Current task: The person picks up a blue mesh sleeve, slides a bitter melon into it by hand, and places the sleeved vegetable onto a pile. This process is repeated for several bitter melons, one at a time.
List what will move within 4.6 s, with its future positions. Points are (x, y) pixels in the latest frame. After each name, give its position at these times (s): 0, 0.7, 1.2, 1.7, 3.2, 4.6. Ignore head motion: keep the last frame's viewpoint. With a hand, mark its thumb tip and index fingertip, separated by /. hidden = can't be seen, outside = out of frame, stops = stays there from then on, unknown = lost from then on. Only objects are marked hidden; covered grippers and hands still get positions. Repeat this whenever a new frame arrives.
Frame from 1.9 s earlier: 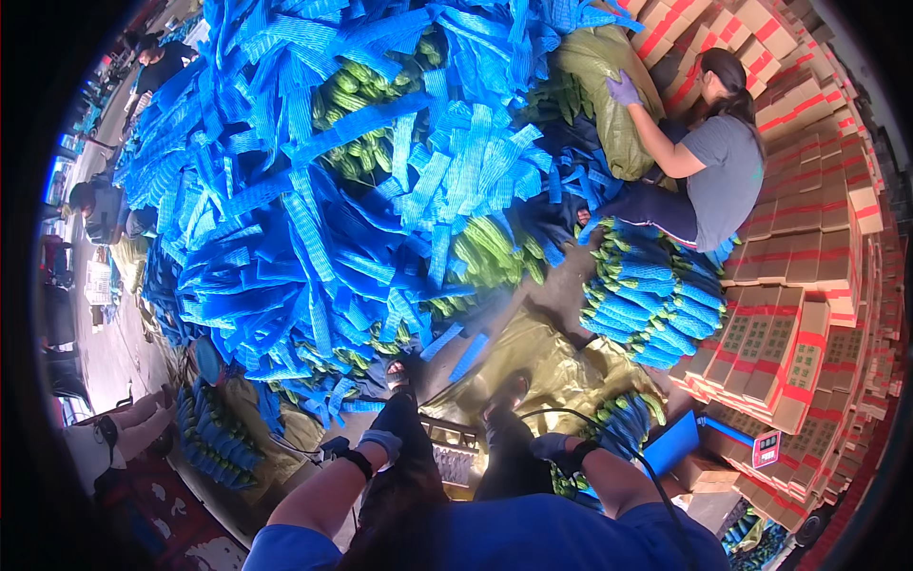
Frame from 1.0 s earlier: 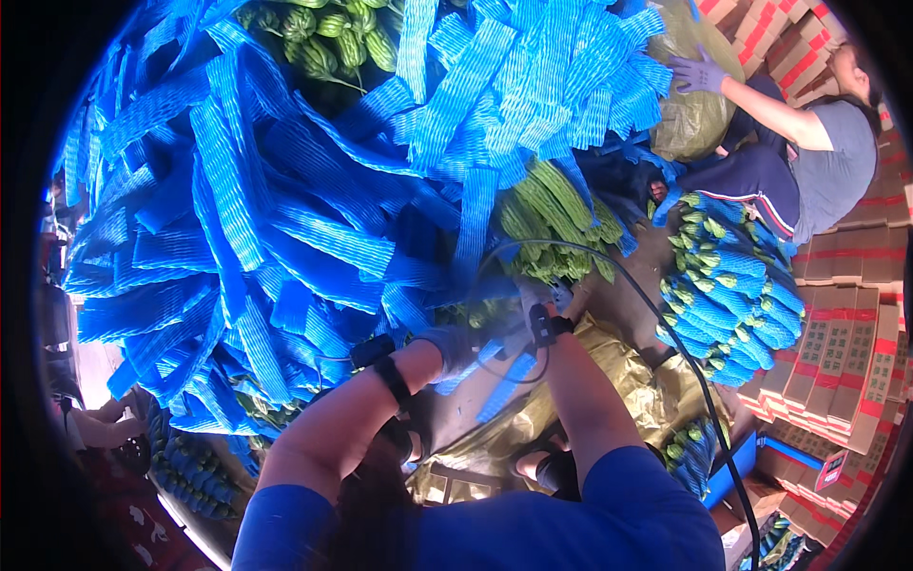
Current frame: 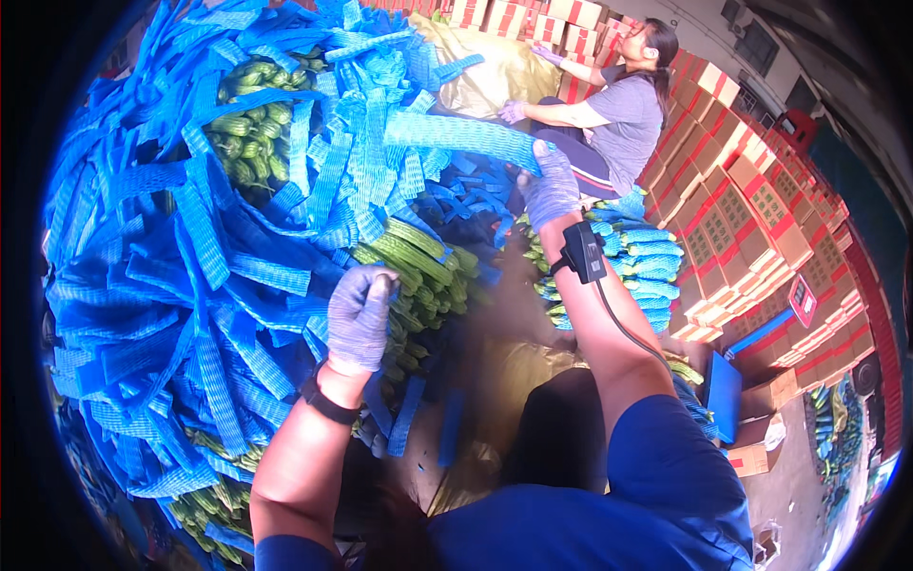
blue foam mesh sleeve: (464, 137) (384, 304) (331, 376) (376, 333) (528, 440) hidden
green bitter melon: hidden hidden hidden hidden (447, 306) (411, 375)
left hand: (387, 281)/(393, 281) (368, 317)/(371, 316) (290, 379)/(292, 369) (368, 340)/(369, 332) (533, 420)/(536, 394) (416, 345)/(410, 330)
right hand: (538, 143)/(537, 148) (374, 297)/(374, 295) (356, 360)/(347, 352) (414, 292)/(417, 278) (451, 362)/(458, 354) (433, 423)/(440, 369)

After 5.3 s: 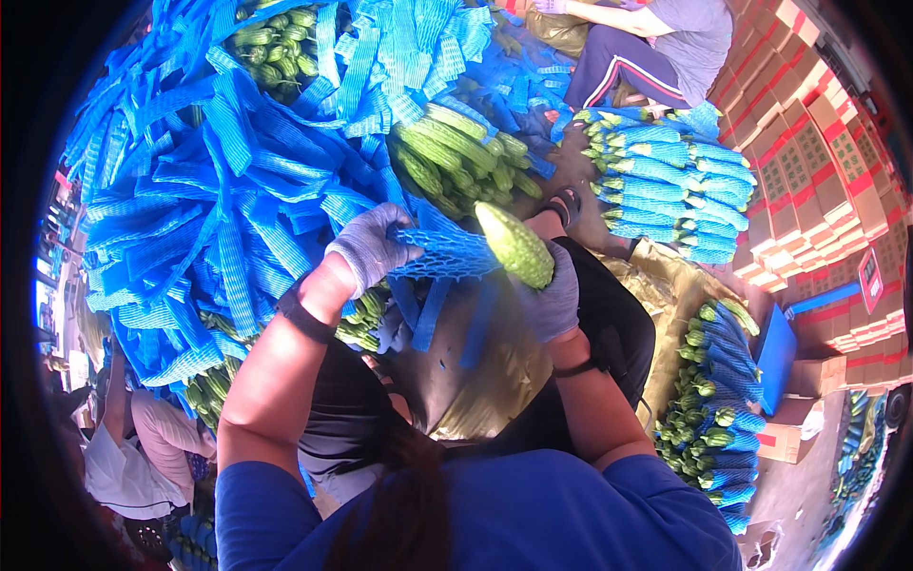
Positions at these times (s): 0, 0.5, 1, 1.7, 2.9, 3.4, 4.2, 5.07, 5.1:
blue foam mesh sleeve: (445, 250) (414, 262) (448, 243) (450, 252) (473, 197) (413, 152) (520, 156) (472, 184) (485, 181)
green bitter melon: (514, 246) (470, 259) (485, 258) (483, 264) (478, 212) (435, 242) (526, 241) (477, 200) (490, 194)
left hand: (420, 249)/(417, 220) (415, 215)/(420, 216) (431, 227)/(423, 208) (436, 234)/(439, 219) (490, 262)/(458, 209) (407, 195)/(379, 150) (478, 260)/(483, 231) (522, 304)/(542, 277) (527, 310)/(547, 284)
right hand: (511, 273)/(532, 244) (485, 288)/(511, 257) (492, 287)/(509, 260) (497, 290)/(510, 262) (463, 278)/(499, 241) (451, 330)/(441, 286) (549, 315)/(505, 291) (509, 318)/(558, 274) (510, 312)/(561, 271)

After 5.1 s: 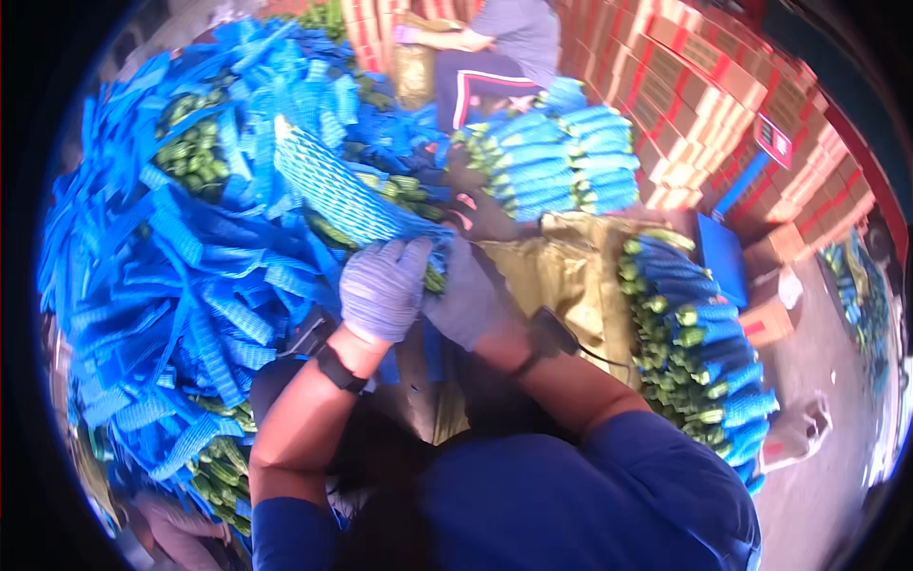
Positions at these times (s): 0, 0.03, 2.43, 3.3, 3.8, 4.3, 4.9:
blue foam mesh sleeve: hidden hidden (338, 251) (357, 271) (334, 258) (288, 285) (284, 243)
green bitter melon: hidden hidden hidden hidden hidden (326, 226) (360, 226)
left hand: (418, 264)/(423, 237) (422, 265)/(428, 240) (346, 275)/(352, 271) (343, 298)/(340, 292) (331, 281)/(326, 279) (277, 280)/(270, 274) (259, 235)/(263, 236)
right hand: (413, 279)/(440, 235) (414, 276)/(442, 232) (344, 255)/(344, 258) (359, 268)/(356, 252) (351, 229)/(331, 231) (334, 244)/(346, 227) (394, 272)/(374, 252)

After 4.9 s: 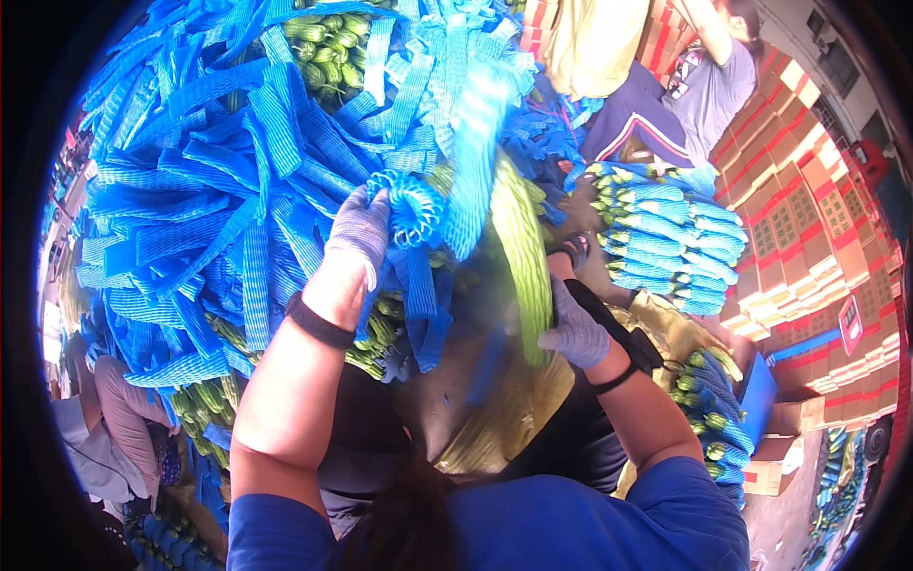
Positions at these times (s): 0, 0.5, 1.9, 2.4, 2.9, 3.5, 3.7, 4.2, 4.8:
blue foam mesh sleeve: (407, 208) (463, 268) (510, 289) (466, 196) (528, 237) (624, 246) (689, 284) (765, 448) (736, 431)
green bitter melon: (522, 257) (497, 274) (504, 313) (476, 283) (526, 278) (614, 258) (678, 289) (759, 444) (732, 428)
left hand: (383, 186)/(383, 185) (457, 235)/(459, 225) (483, 314)/(512, 279) (443, 239)/(441, 203) (465, 286)/(508, 247) (585, 336)/(603, 302) (614, 365)/(634, 333) (586, 341)/(620, 315) (570, 314)/(596, 293)
right hand: (545, 338)/(517, 287) (520, 339)/(503, 284) (489, 336)/(510, 310) (486, 360)/(471, 336) (541, 339)/(501, 345) (538, 354)/(555, 320) (597, 360)/(608, 332) (738, 417)/(728, 416) (664, 353)/(671, 336)

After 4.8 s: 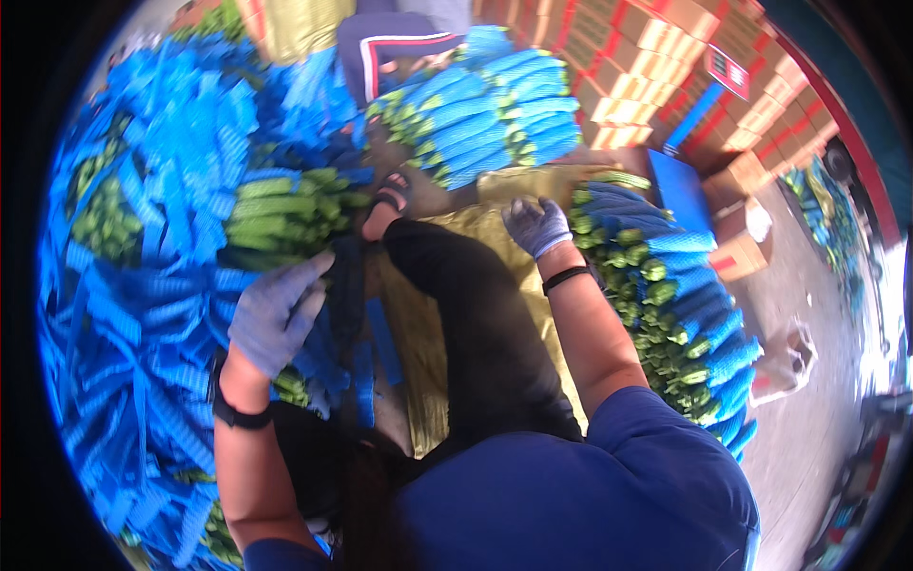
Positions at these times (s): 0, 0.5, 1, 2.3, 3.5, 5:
blue foam mesh sleeve: hidden (318, 378) (239, 306) (249, 343) (208, 324) (258, 298)
green bitter melon: hidden hidden hidden hidden (302, 305) (274, 302)
left hand: (308, 298)/(315, 261) (191, 328)/(197, 311) (259, 344)/(240, 330) (203, 358)/(212, 345) (189, 323)/(192, 309) (295, 351)/(262, 312)
right hand: (510, 223)/(505, 202) (302, 357)/(310, 349) (251, 320)/(252, 317) (295, 283)/(269, 285) (321, 347)/(303, 311) (300, 348)/(291, 312)

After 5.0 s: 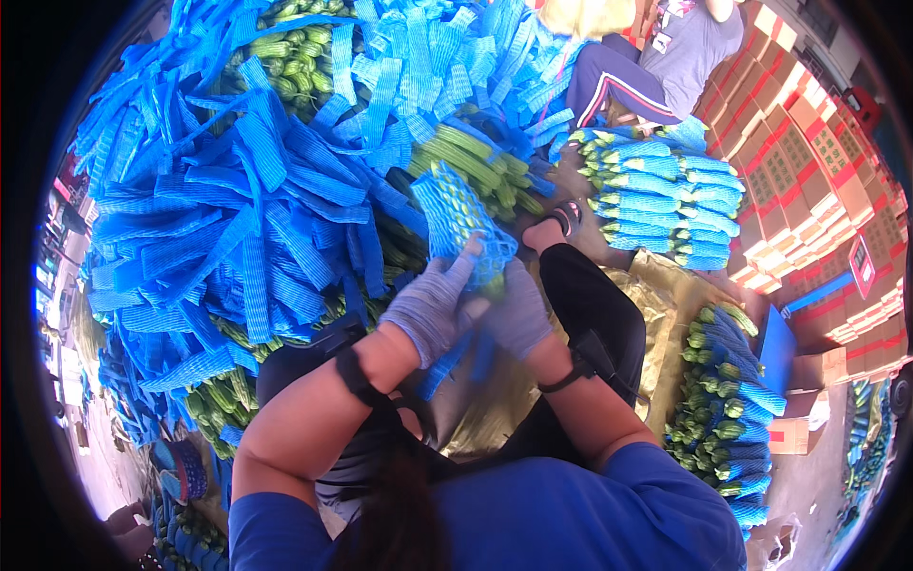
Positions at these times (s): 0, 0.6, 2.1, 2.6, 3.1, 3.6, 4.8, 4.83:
blue foam mesh sleeve: (464, 226) (440, 223) hidden hidden hidden hidden hidden hidden
green bitter melon: (471, 240) (450, 288) hidden hidden hidden hidden hidden hidden
blue foam mesh sleeve: hidden hidden hidden (426, 319) (405, 249) (412, 249) (380, 280) (383, 276)
left hand: (469, 293)/(465, 241) (449, 246)/(417, 199) (498, 250)/(512, 196) (411, 227)/(417, 205) (396, 267)/(399, 253) (417, 262)/(417, 258) (363, 268)/(366, 253) (365, 264)/(367, 248)
right hand: (468, 294)/(478, 259) (475, 303)/(486, 271) (708, 337)/(677, 327) (431, 296)/(440, 293) (404, 250)/(409, 251) (420, 252)/(420, 248) (419, 237)/(433, 226) (422, 241)/(434, 230)

